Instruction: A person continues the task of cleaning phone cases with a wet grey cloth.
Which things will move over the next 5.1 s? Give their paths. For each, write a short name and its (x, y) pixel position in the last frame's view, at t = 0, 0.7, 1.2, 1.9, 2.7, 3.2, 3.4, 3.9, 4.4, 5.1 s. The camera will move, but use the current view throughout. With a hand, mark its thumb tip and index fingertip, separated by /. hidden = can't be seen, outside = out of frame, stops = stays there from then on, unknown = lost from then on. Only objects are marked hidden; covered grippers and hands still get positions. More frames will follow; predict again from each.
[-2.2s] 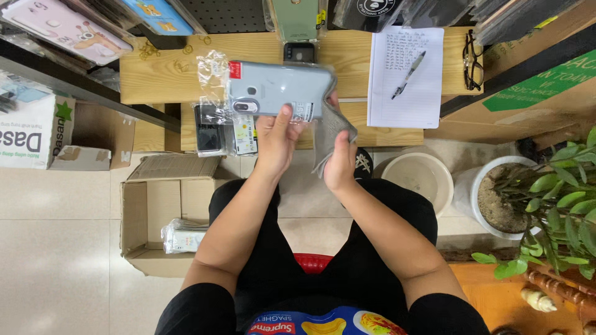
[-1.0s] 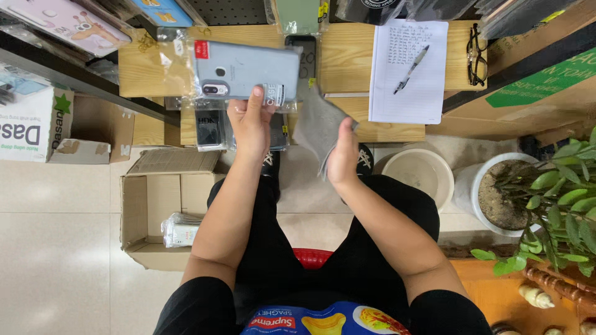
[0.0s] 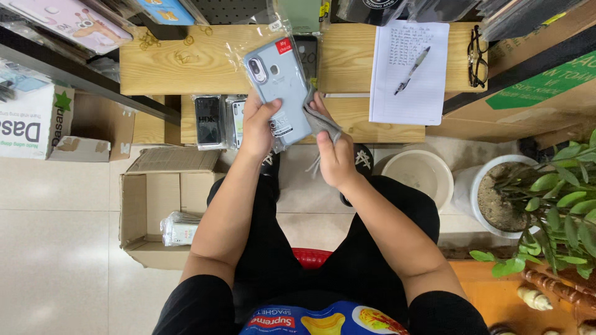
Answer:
light blue phone case in clear plastic sleeve: (282, 90) (313, 117) (305, 112) (294, 102) (330, 138) (287, 96) (301, 99) (325, 134) (287, 86) (312, 99)
grey cleaning cloth: (322, 125) (357, 106) (330, 108) (297, 133) (359, 85) (288, 145) (299, 133) (339, 100) (299, 135) (318, 119)
left hand: (281, 104)/(279, 83) (306, 130)/(312, 104) (290, 106)/(306, 94) (268, 95)/(305, 88) (330, 138)/(339, 112) (251, 94)/(287, 80) (270, 109)/(303, 97) (329, 133)/(331, 105) (263, 84)/(290, 73) (303, 116)/(314, 88)
right hand: (324, 133)/(313, 106) (382, 108)/(369, 98) (331, 129)/(323, 96) (270, 172)/(267, 137) (363, 97)/(360, 71) (275, 181)/(271, 144) (287, 166)/(284, 127) (336, 131)/(331, 88) (311, 163)/(291, 130) (322, 151)/(311, 109)

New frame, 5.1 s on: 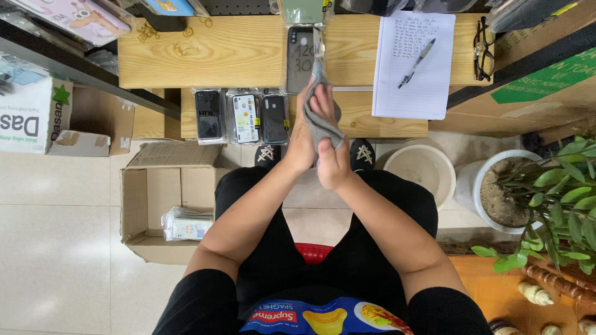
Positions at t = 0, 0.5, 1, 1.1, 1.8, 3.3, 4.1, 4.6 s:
light blue phone case in clear plastic sleeve: (315, 93) (347, 107) (294, 80) (297, 83) (335, 135) (306, 93) (285, 65) (299, 71)
grey cleaning cloth: (321, 114) (376, 96) (297, 137) (298, 138) (352, 97) (306, 114) (332, 114) (349, 111)
left hand: (306, 110)/(317, 81) (340, 98)/(357, 75) (276, 84)/(291, 65) (279, 88)/(294, 70) (333, 131)/(345, 108) (267, 93)/(295, 77) (274, 85)/(273, 63) (292, 95)/(299, 91)
right hand: (325, 146)/(314, 102) (397, 113)/(380, 66) (286, 181)/(282, 136) (286, 181)/(281, 136) (347, 132)/(341, 81) (285, 151)/(278, 115) (364, 101)/(338, 89) (361, 112)/(349, 105)

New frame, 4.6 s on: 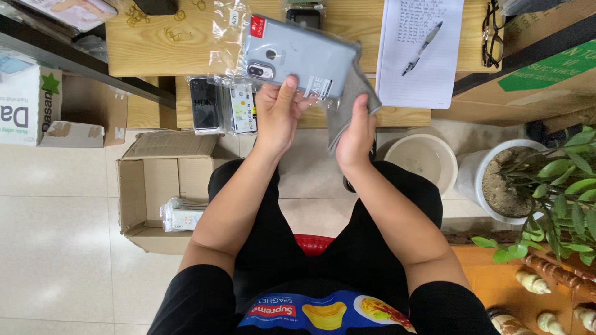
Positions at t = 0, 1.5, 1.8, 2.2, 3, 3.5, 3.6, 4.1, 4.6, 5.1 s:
light blue phone case in clear plastic sleeve: (299, 59) (329, 109) (319, 97) (321, 108) (312, 108) (314, 112) (314, 112) (322, 115) (318, 114) (315, 119)
grey cleaning cloth: (352, 102) (372, 79) (355, 85) (331, 87) (366, 87) (319, 102) (315, 108) (343, 86) (364, 86) (332, 87)
left hand: (292, 84)/(299, 80) (319, 103)/(332, 87) (301, 88)/(318, 78) (301, 96)/(332, 89) (311, 111)/(312, 63) (314, 116)/(322, 69) (314, 118)/(318, 71) stops
right hand: (364, 103)/(352, 95) (386, 87)/(366, 82) (347, 132)/(333, 75) (311, 129)/(311, 82) (389, 97)/(382, 93) (312, 143)/(302, 102) (312, 150)/(297, 110) (349, 114)/(335, 80) (395, 76)/(373, 75) (325, 121)/(326, 80)

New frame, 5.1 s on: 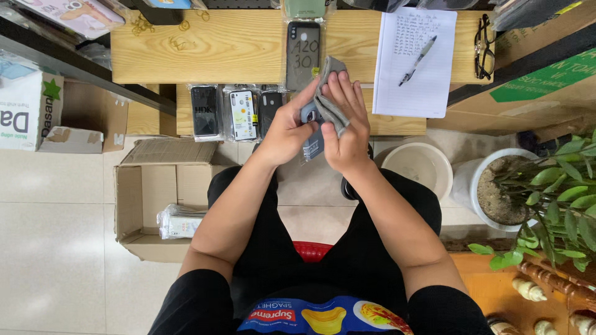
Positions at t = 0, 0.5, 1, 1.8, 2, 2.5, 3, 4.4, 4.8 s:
light blue phone case in clear plastic sleeve: (315, 126) (315, 112) (318, 121) (315, 126) (316, 122) (318, 120) (318, 114) (318, 116) (318, 123)
grey cleaning cloth: (332, 95) (307, 126) (343, 102) (335, 103) (320, 117) (320, 119) (348, 107) (318, 105) (332, 95)
left hand: (317, 127)/(319, 80) (323, 125)/(313, 75) (315, 129)/(320, 78) (323, 121)/(328, 86) (321, 122)/(327, 115) (316, 116)/(324, 114) (317, 118)/(322, 88) (320, 111)/(326, 100) (323, 143)/(325, 90)
right hand: (325, 128)/(325, 88) (303, 170)/(290, 126) (358, 122)/(338, 85) (334, 136)/(321, 102) (311, 156)/(301, 116) (318, 149)/(306, 116) (351, 117)/(342, 92) (312, 128)/(313, 98) (323, 111)/(331, 80)

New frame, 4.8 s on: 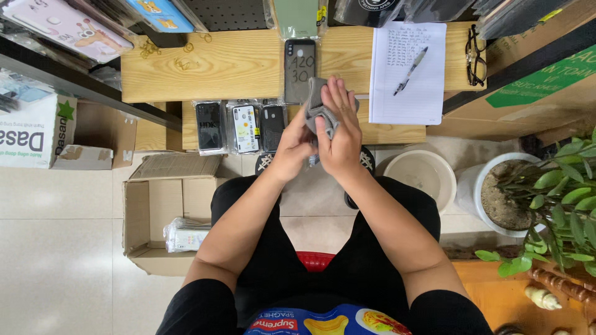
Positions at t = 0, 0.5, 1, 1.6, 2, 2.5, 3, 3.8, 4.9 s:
light blue phone case in clear plastic sleeve: (315, 132) (316, 135) (317, 142) (315, 145) (313, 150) (311, 147) (310, 145) (313, 127) (311, 135)
grey cleaning cloth: (326, 105) (330, 109) (320, 118) (360, 95) (340, 106) (326, 104) (324, 111) (362, 111) (323, 108)
left hand: (320, 151)/(320, 101) (294, 137)/(323, 98) (308, 154)/(315, 91) (315, 137)/(317, 93) (315, 143)/(317, 99) (315, 141)/(315, 97) (312, 137)/(328, 125) (316, 125)/(308, 85) (320, 135)/(316, 91)
right hand: (319, 121)/(324, 91) (314, 121)/(318, 96) (317, 133)/(305, 111) (351, 126)/(339, 93) (344, 100)/(330, 116) (325, 124)/(321, 96) (305, 148)/(308, 106) (373, 93)/(361, 92) (319, 136)/(316, 104)

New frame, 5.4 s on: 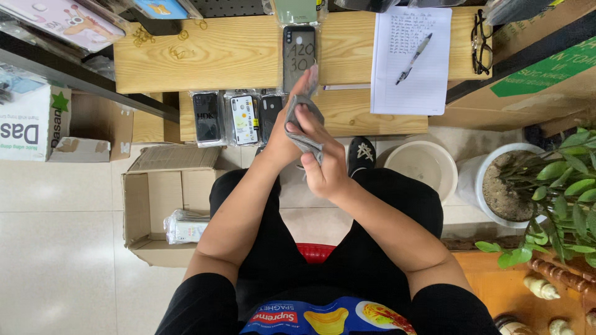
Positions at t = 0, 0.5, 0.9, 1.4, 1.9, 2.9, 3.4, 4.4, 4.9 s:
light blue phone case in clear plastic sleeve: (304, 112) (308, 105) (308, 112) (305, 108) (311, 117) (308, 122) (323, 114) (269, 83) (312, 116)
grey cleaning cloth: (304, 127) (344, 116) (305, 119) (345, 115) (309, 116) (327, 122) (324, 111) (361, 103) (314, 98)
left hand: (318, 122)/(306, 75) (308, 110)/(304, 76) (316, 109)/(315, 82) (304, 103)/(298, 79) (320, 113)/(320, 108) (312, 106)/(303, 79) (281, 94)/(313, 86) (215, 70)/(241, 60) (270, 85)/(315, 85)
right hand: (306, 160)/(290, 129) (373, 122)/(358, 121) (308, 147)/(291, 121) (376, 122)/(352, 112) (306, 146)/(294, 117) (370, 133)/(347, 117) (303, 142)/(292, 108) (384, 81)/(387, 106) (292, 139)/(284, 104)

